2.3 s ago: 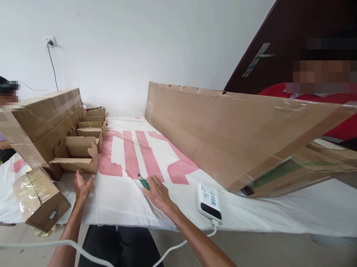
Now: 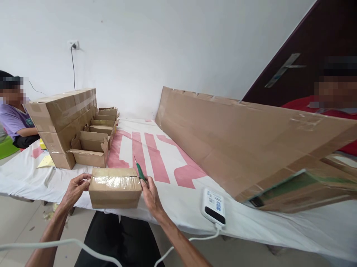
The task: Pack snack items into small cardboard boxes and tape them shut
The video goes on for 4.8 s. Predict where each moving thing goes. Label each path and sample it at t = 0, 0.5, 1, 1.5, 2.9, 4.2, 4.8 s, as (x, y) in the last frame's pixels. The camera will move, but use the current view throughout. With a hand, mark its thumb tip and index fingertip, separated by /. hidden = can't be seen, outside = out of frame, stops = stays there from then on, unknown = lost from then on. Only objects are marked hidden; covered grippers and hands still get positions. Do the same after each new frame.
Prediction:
green utility knife: (140, 171) (142, 170) (144, 172) (140, 172) (143, 173) (110, 182) (106, 180)
left hand: (92, 180)/(93, 180) (100, 176)/(102, 176) (101, 184)/(102, 180) (97, 184)/(97, 181) (94, 188)/(97, 182) stops
right hand: (141, 178)/(139, 179) (143, 177)/(141, 177) (145, 179)/(143, 177) (141, 179)/(138, 176) (146, 180)/(141, 182) (114, 183)/(107, 183) (110, 180)/(111, 180)

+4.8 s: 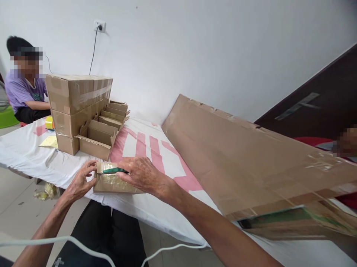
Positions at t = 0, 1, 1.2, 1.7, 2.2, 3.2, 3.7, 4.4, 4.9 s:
small taped cardboard box: (117, 180) (119, 176) (119, 176) (120, 172) (122, 173) (123, 173) (121, 176) (122, 182) (123, 180)
green utility knife: (114, 171) (153, 170) (165, 170) (149, 179) (156, 180) hidden hidden hidden hidden
white Super Meal snack packets: hidden hidden hidden (121, 178) (121, 178) (121, 178) (121, 178) (121, 178) (113, 174)
left hand: (97, 178)/(103, 171) (98, 179)/(101, 165) (99, 179)/(101, 163) (102, 175)/(101, 157) (109, 176)/(105, 156) (102, 157)/(107, 150) (104, 181)/(100, 161) (109, 196)/(105, 166) (110, 193)/(104, 163)
right hand: (119, 172)/(119, 172) (160, 171)/(157, 175) (171, 172)/(165, 172) (154, 182)/(150, 176) (146, 191)/(145, 194) (153, 176)/(146, 170) (143, 184)/(146, 183) (121, 184)/(119, 178) (121, 176)/(119, 179)

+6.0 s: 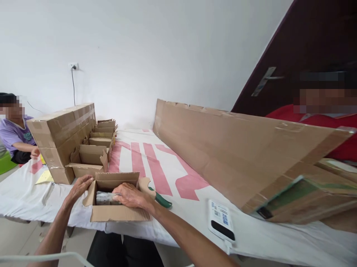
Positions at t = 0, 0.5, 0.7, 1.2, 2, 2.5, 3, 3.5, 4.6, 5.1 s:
white Super Meal snack packets: (109, 198) (112, 197) (112, 197) (113, 196) (120, 179) (115, 165) (118, 177) (122, 177) (114, 157) (114, 157)
right hand: (114, 199)/(116, 203) (116, 200)/(116, 203) (116, 202)/(114, 202) (118, 200)/(116, 204) (127, 173)/(133, 180) (129, 163)/(126, 163) (134, 166)/(127, 165) (135, 171)/(133, 159) (123, 161)/(122, 154) (120, 156)/(123, 155)

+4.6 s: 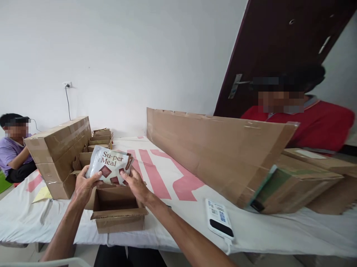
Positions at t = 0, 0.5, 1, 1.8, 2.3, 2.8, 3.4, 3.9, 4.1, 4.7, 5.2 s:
green utility knife: (163, 206) (163, 206) (163, 206) (163, 206) (163, 206) (158, 202) (154, 198) stops
white Super Meal snack packets: (110, 166) (111, 167) (110, 169) (68, 187) (84, 184) (94, 182) (97, 174) (100, 170) stops
small open cardboard box: (83, 162) (83, 162) (83, 162) (83, 162) (83, 162) (83, 162) (100, 158) (101, 155) (100, 157) (98, 159) (98, 159)
left hand: (103, 172)/(97, 168) (107, 175)/(104, 172) (108, 176)/(105, 173) (69, 197)/(62, 192) unknown
right hand: (120, 170)/(118, 164) (117, 165)/(120, 165) (117, 168)/(118, 166) (136, 191)/(141, 198) (128, 188)/(130, 194) (148, 191)/(147, 190) (157, 206)/(155, 198) stops

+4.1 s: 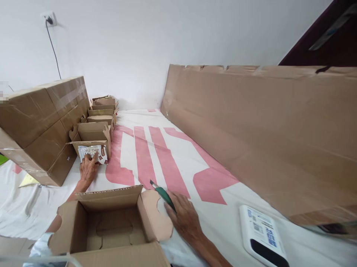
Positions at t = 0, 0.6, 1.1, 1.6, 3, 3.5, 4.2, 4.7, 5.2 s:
small taped cardboard box: (113, 228) (113, 228) (113, 228) (111, 225) (112, 228) (113, 238) (92, 211) (85, 223) (88, 215)
green utility knife: (164, 195) (162, 194) (163, 195) (162, 195) (165, 195) (164, 195) (175, 207) stops
white Super Meal snack packets: (93, 154) (90, 157) (88, 160) stops
left hand: (96, 163)/(97, 152) (91, 163)/(94, 152) (80, 162)/(84, 156) (88, 241)/(88, 200) (88, 259)/(88, 230) outside/(86, 246) (52, 262)/(58, 230) outside/(52, 240) outside/(54, 239)
right hand: (166, 202)/(165, 191) (165, 199)/(161, 190) (166, 200)/(162, 192) (167, 200)/(162, 192) (167, 200)/(165, 195) (166, 199)/(165, 194) (144, 225)/(144, 200) (120, 249)/(121, 217) (116, 233)/(112, 227)

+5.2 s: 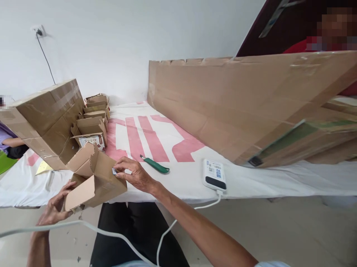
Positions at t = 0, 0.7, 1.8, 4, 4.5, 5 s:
small taped cardboard box: (96, 180) (99, 179) (111, 190) (113, 190) (120, 189) (119, 179)
small piece of tape with white label: (115, 171) (121, 168) (99, 193) (36, 160) hidden hidden
left hand: (74, 210)/(75, 197) (75, 209)/(77, 193) (111, 189)/(113, 187) (43, 155)/(40, 154) unknown
right hand: (115, 174)/(112, 173) (124, 166)/(123, 170) (115, 179)/(115, 187) (122, 203)/(115, 198) (124, 208)/(121, 204) (131, 172)/(137, 179)

